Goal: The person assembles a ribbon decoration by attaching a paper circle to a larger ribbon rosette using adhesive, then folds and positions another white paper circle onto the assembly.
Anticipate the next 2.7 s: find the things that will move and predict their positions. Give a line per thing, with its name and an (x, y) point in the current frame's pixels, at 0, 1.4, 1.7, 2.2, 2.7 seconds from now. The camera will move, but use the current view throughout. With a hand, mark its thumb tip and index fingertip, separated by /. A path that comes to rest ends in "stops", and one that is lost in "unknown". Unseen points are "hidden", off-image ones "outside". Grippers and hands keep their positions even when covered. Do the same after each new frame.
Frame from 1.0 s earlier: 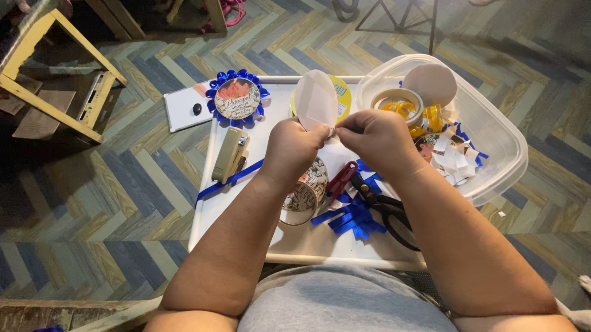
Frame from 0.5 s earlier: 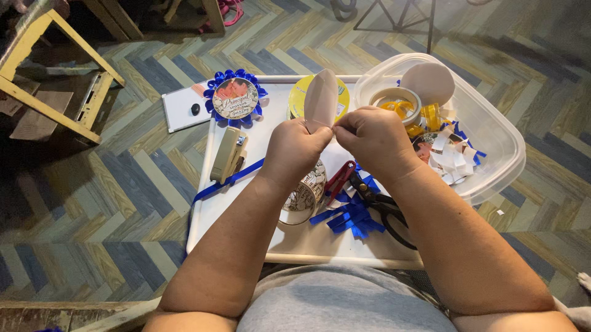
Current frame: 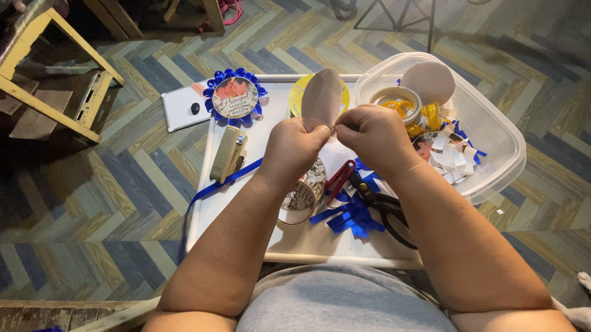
white paper circle: (321, 99) (354, 126) (358, 141) (344, 136) (347, 128)
left hand: (326, 128)/(325, 142) (336, 134)/(344, 136) (341, 141)/(352, 141) (318, 122)/(322, 124) (322, 124)/(324, 124)
right hand: (338, 130)/(337, 126) (399, 120)/(402, 95) (360, 142)/(355, 106) (351, 139)/(349, 112) (350, 132)/(349, 114)

